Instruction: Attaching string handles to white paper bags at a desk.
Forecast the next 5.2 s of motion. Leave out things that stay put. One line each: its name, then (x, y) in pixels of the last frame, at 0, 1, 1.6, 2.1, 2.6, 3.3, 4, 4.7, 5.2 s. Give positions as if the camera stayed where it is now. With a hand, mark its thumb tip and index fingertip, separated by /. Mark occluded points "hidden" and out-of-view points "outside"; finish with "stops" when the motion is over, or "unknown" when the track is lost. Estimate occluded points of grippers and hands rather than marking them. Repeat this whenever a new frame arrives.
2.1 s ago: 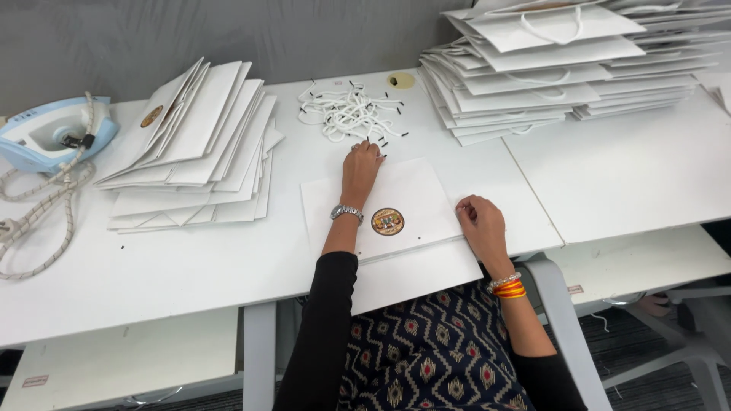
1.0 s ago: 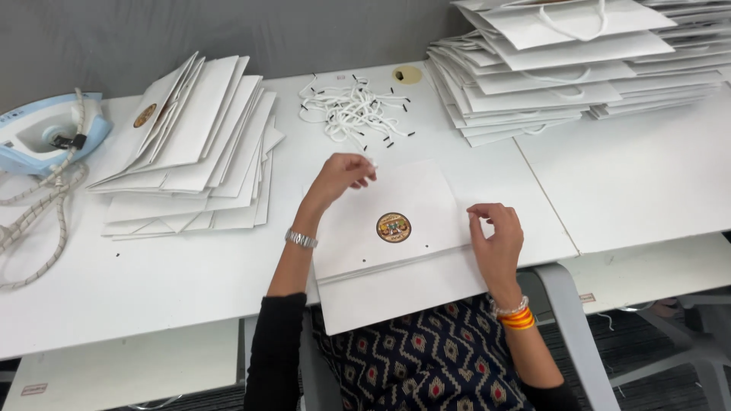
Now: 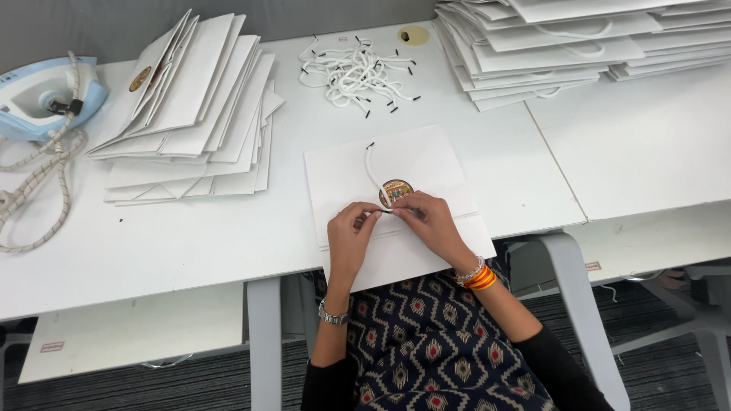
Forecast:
white paper bag with round logo: (391, 183) (391, 183) (391, 183) (391, 183) (391, 183) (402, 193) (392, 188) (398, 190) (400, 196)
plain white flat paper bag: (403, 256) (403, 256) (403, 256) (403, 256) (403, 256) (400, 269) (393, 257) (402, 261) (386, 262)
white cord handle with black tips: (373, 180) (387, 208) (391, 208) (403, 195) (421, 186) (401, 231) (427, 241) (413, 229) (405, 237)
left hand: (379, 213)/(378, 212) (368, 210)/(368, 205) (338, 205)/(343, 199) (344, 204)/(345, 197) (376, 215)/(375, 206) (366, 229)/(358, 207) (377, 227)/(366, 196) (382, 234)/(375, 205) (371, 229)/(338, 195)
right hand: (394, 211)/(392, 207) (392, 219)/(390, 214) (405, 202)/(394, 205) (420, 192)/(434, 163) (391, 219)/(386, 213) (395, 223)/(396, 224) (418, 234)/(415, 239) (373, 185)/(368, 186) (380, 171)/(377, 169)

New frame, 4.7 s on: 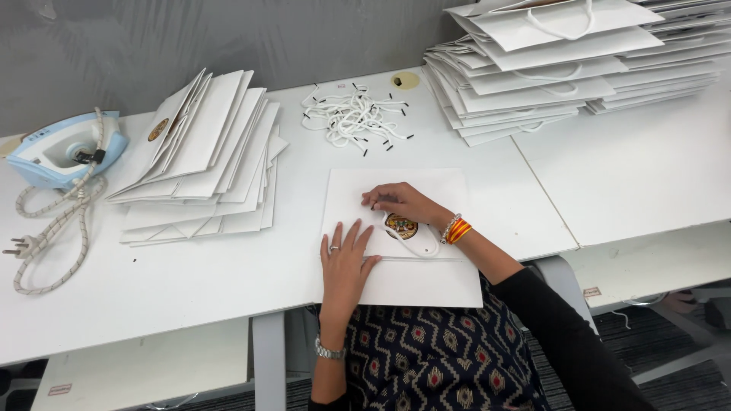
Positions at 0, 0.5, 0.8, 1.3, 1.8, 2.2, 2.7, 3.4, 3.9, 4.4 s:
plain white flat paper bag: (403, 281) (388, 283) (380, 282) stops
white cord handle with black tips: (415, 251) (407, 259) (398, 271) (410, 272) stops
left hand: (385, 257)/(377, 229) (373, 252)/(341, 220) (365, 245)/(328, 214) (350, 244)/(346, 244) (352, 232)/(350, 229) (351, 231)/(336, 216) (349, 233)/(332, 216) (352, 235)/(335, 215) (352, 229)/(348, 229) (354, 228)/(352, 229)
right hand: (374, 210)/(370, 211) (381, 197)/(378, 195) (372, 208)/(369, 209) (361, 221)/(357, 220) (363, 217)/(360, 217) (363, 217)/(361, 217) (361, 219)/(360, 218) (362, 220)/(359, 219) (361, 216)/(358, 214) (358, 223)/(353, 219)

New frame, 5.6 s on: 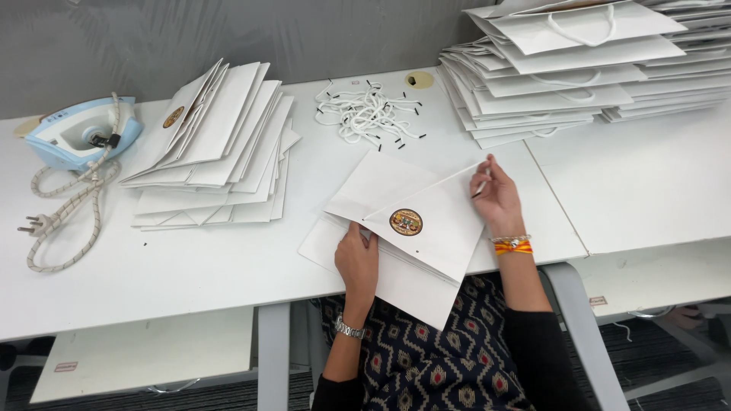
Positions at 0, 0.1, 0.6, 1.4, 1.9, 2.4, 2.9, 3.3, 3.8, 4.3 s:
plain white flat paper bag: (389, 281) (389, 281) (383, 263) (370, 250) stops
white cord handle with black tips: (431, 187) (440, 192) (415, 211) (408, 205) (407, 203) stops
left hand: (375, 233)/(365, 227) (375, 234)/(364, 227) (377, 220)/(371, 210) (410, 246)/(415, 233) stops
right hand: (493, 158)/(490, 155) (525, 161)/(522, 158) (454, 194)/(443, 190) (422, 230)/(419, 226) (419, 232)/(411, 232) (418, 238)/(411, 235) (418, 238)/(418, 239) (419, 236)/(417, 238) (420, 235)/(422, 240) (423, 231)/(421, 237)

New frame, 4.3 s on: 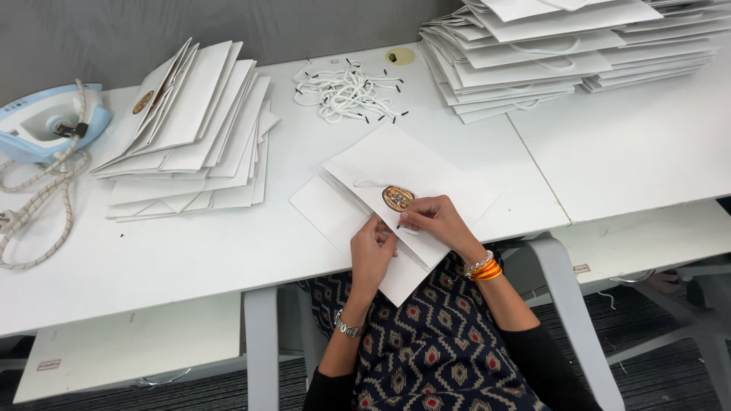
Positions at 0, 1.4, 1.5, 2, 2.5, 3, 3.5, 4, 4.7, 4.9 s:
right hand: (402, 216)/(401, 223) (401, 222)/(400, 222) (400, 223)/(401, 224) (401, 225)/(401, 226) (403, 231)/(402, 230) (409, 228)/(402, 229) (404, 231)/(403, 230) (411, 206)/(411, 206) (409, 145)/(406, 140) (400, 129)/(398, 112)

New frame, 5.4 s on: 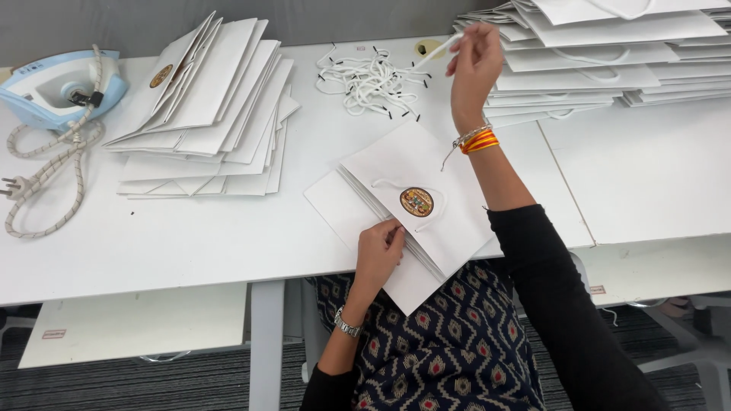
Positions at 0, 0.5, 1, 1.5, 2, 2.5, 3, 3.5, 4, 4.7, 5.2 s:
plain white flat paper bag: (359, 233) (359, 233) (359, 233) (359, 233) (359, 233) (359, 233) (359, 233) (380, 226) (364, 216) (412, 256) (418, 255)
white cord handle with black tips: (437, 191) (437, 191) (437, 191) (437, 191) (437, 201) (437, 211) (437, 221) (422, 253) (433, 239) (449, 220) (448, 240)
white cord handle with black tips: (425, 60) (469, 155) (454, 196) (454, 195) (458, 196) (472, 202) (456, 225) (440, 249) (457, 283) (455, 227) (508, 239)
left hand: (402, 228)/(408, 232) (405, 225)/(410, 227) (403, 225)/(408, 232) (402, 227)/(405, 235) (416, 243)/(413, 235) (414, 236)/(404, 212) (396, 235)/(395, 205) (377, 217)/(390, 203) (428, 210)/(420, 191) (390, 194)/(405, 179) (396, 196)/(413, 188)
right hand: (469, 33)/(465, 32) (465, 110)/(463, 108) (405, 196)/(401, 198) (399, 208)/(394, 199) (387, 214)/(413, 217) (409, 186)/(428, 198) (420, 188)/(411, 203) (421, 195)/(416, 216) (433, 195)/(416, 205) (505, 193)/(492, 183) (525, 179)/(520, 174)

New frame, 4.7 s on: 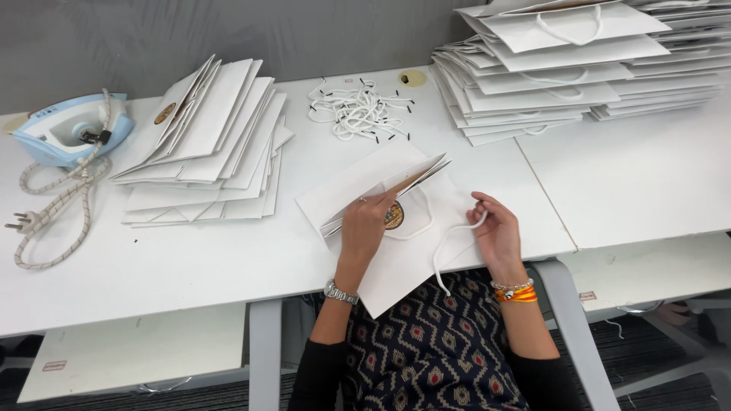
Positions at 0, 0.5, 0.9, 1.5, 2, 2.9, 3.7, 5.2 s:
white paper bag with round logo: (394, 213) (394, 213) (397, 212) (407, 192) (400, 197) stops
plain white flat paper bag: (400, 266) (405, 265) (411, 270) (354, 236) (343, 246) stops
white cord handle with black tips: (424, 227) (420, 243) (423, 250) (362, 205) hidden hidden hidden hidden
white cord handle with black tips: (442, 237) (490, 246) (468, 243) (421, 260) (398, 269) (402, 273) (399, 273) (455, 240)
left hand: (377, 208)/(391, 193) (382, 210)/(397, 201) (388, 218)/(409, 209) (414, 210)/(405, 205) (395, 234)/(394, 224) (404, 240)/(399, 236) (400, 237)/(400, 235) (384, 226)/(390, 231)
right hand: (486, 203)/(474, 194) (502, 189)/(497, 185) (428, 198)/(426, 187) (421, 200)/(424, 199) (415, 220)/(405, 214) (412, 229)/(403, 224) (409, 231)/(405, 227) (506, 259)/(505, 258)

